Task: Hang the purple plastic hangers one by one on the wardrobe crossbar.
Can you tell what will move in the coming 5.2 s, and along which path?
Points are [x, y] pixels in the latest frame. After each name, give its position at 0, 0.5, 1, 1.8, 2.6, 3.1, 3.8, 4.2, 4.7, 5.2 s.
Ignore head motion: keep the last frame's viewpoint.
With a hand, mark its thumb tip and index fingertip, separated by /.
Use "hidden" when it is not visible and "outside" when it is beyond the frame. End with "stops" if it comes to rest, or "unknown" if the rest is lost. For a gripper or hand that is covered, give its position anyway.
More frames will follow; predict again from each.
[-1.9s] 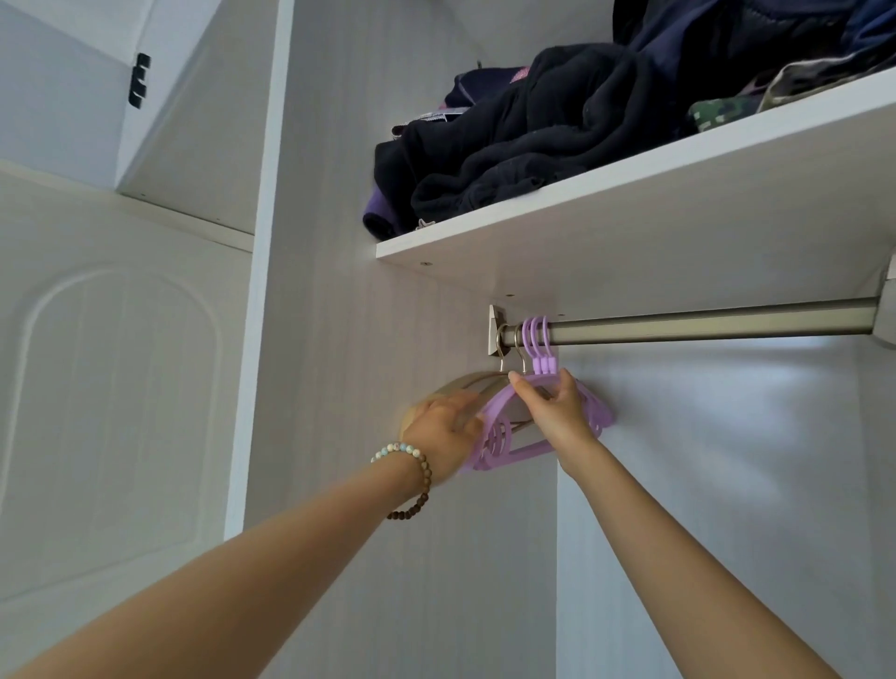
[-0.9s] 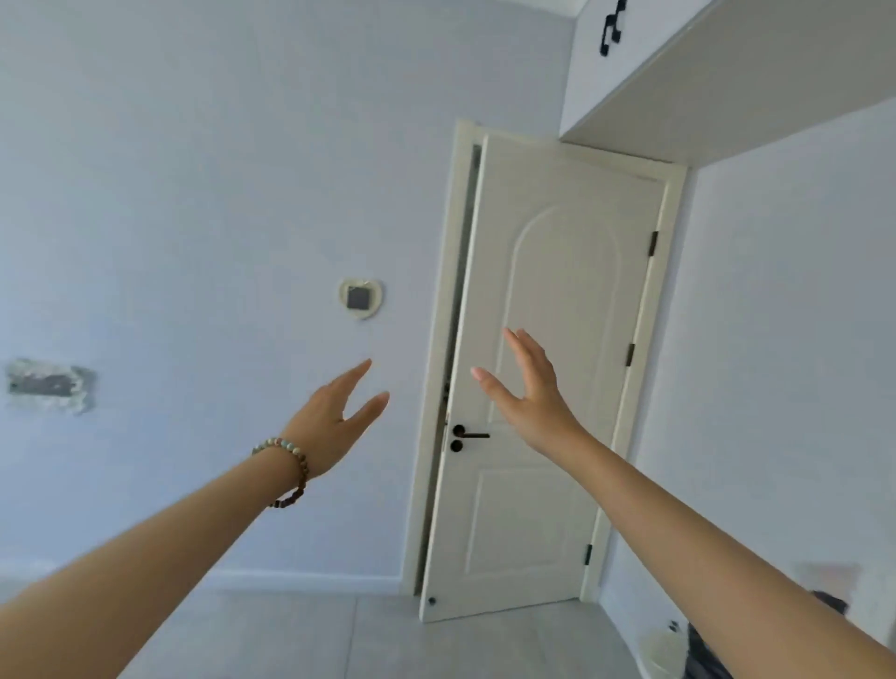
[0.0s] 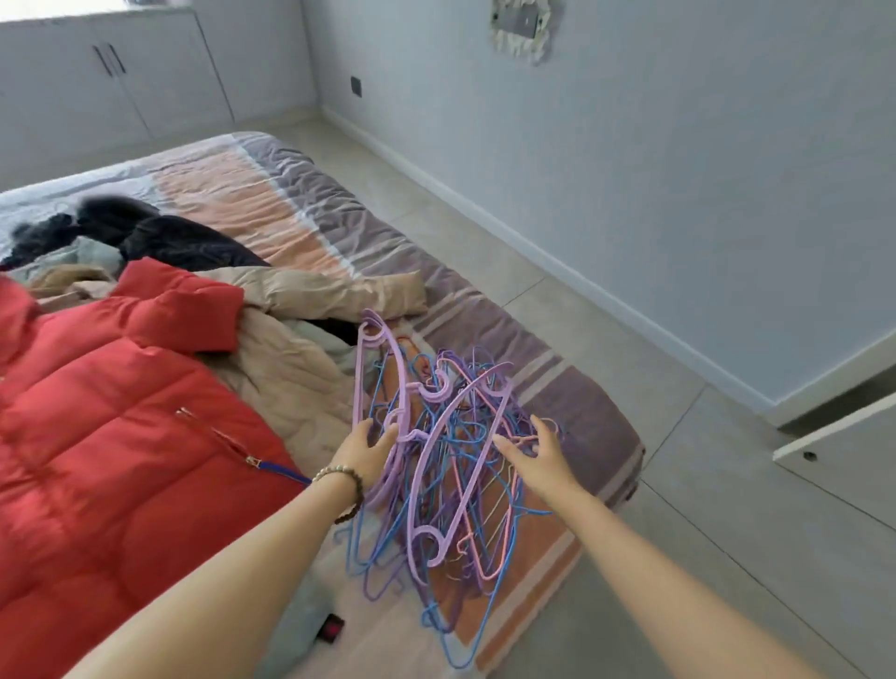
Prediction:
purple plastic hanger: [455, 434] [455, 439] [475, 423] hidden hidden hidden hidden hidden hidden hidden
left hand: [397, 424]/[380, 422] [418, 478]/[406, 480] [435, 459]/[430, 447] outside unknown
right hand: [490, 434]/[527, 412] [468, 481]/[486, 479] [480, 478]/[487, 465] unknown

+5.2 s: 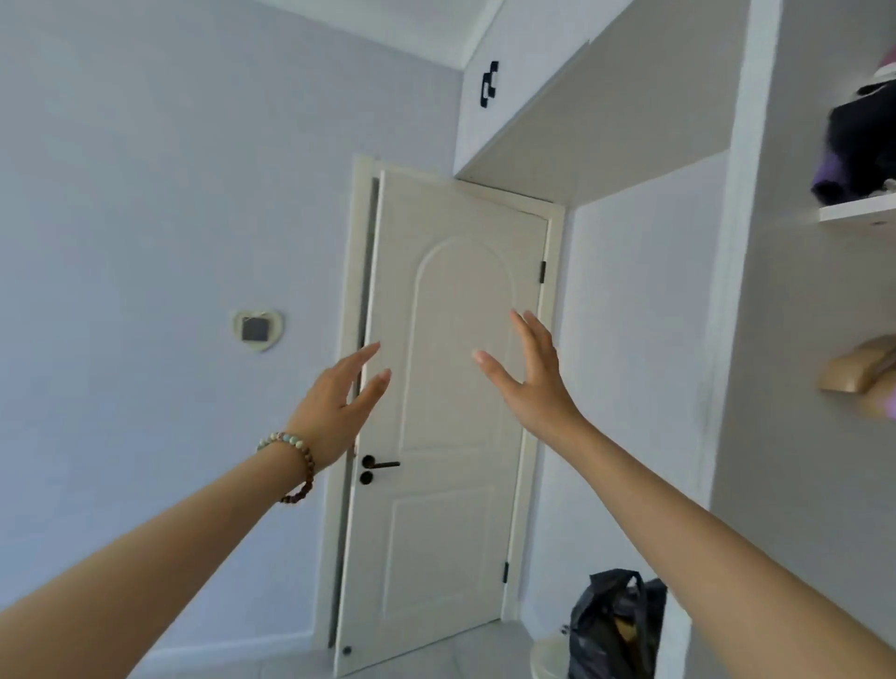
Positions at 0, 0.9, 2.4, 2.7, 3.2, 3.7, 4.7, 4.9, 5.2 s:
purple plastic hanger: hidden outside outside outside outside [339, 371] outside outside outside
left hand: [386, 368]/[381, 335] outside outside outside outside [180, 372]/[206, 401] outside outside outside
right hand: [478, 350]/[511, 305] outside outside outside outside [259, 337]/[249, 345] outside outside outside

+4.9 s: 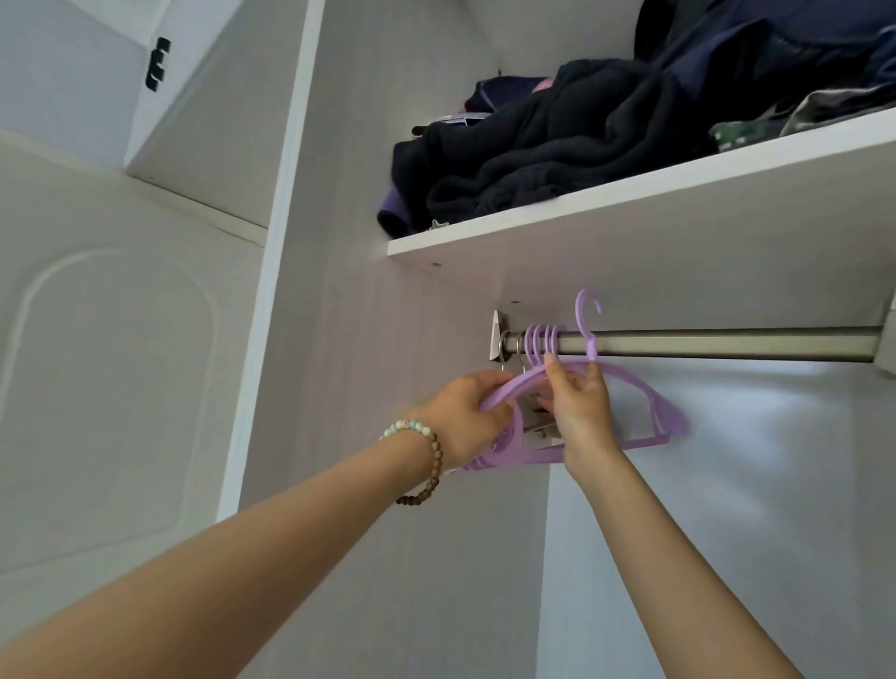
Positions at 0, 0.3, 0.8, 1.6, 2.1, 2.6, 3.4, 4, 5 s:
purple plastic hanger: [595, 389] [589, 390] [559, 411] [462, 428] hidden hidden hidden hidden hidden
left hand: [515, 407]/[537, 387] [529, 399]/[538, 383] [513, 412]/[513, 391] outside unknown
right hand: [546, 354]/[583, 349] [549, 356]/[570, 350] [521, 375]/[550, 380] [18, 323]/[171, 259] unknown

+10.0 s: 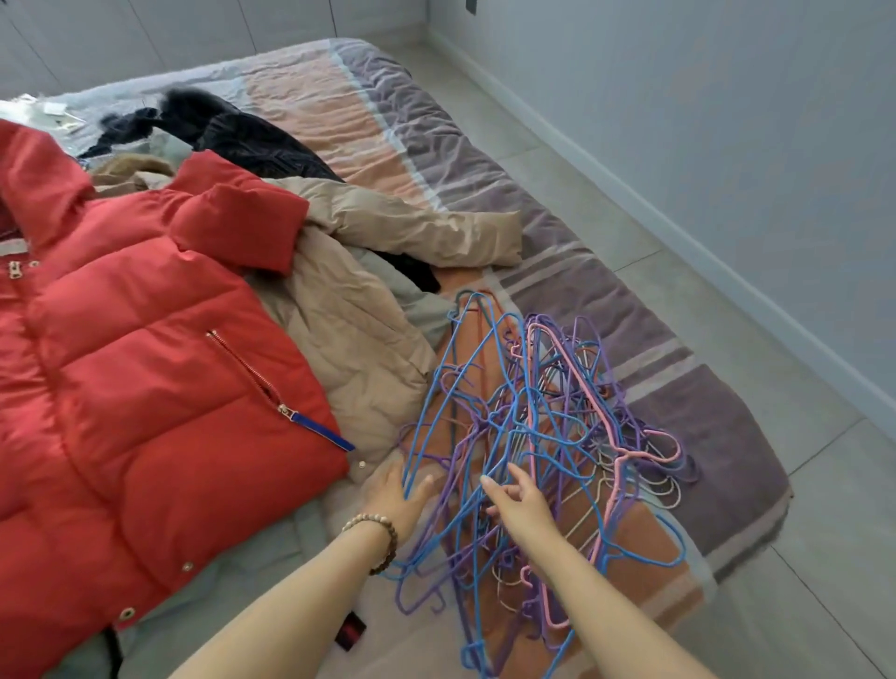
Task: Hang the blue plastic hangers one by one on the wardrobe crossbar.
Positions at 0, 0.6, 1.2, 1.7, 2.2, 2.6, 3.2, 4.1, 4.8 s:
blue hanger with small side hooks: [469, 399] [433, 398] hidden hidden hidden hidden hidden hidden hidden
left hand: [439, 466]/[402, 451] [401, 453]/[391, 447] unknown
right hand: [480, 476]/[506, 462] [452, 450]/[452, 449] unknown

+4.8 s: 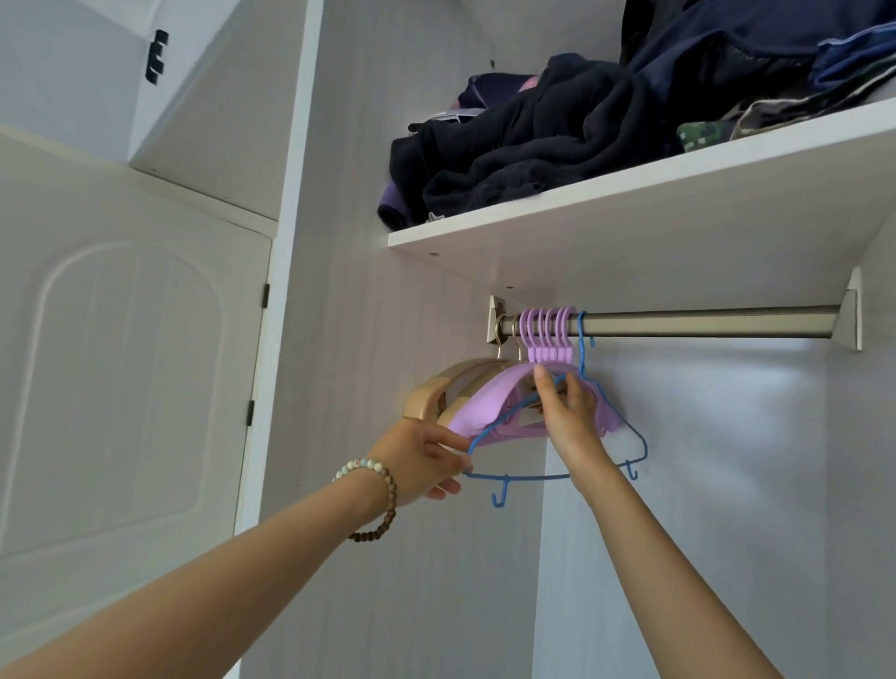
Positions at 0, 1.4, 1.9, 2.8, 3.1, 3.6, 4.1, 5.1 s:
blue hanger with small side hooks: [567, 431] hidden hidden hidden hidden hidden [550, 455] [550, 455]
plain blue hanger: hidden hidden hidden hidden hidden hidden outside [609, 400]

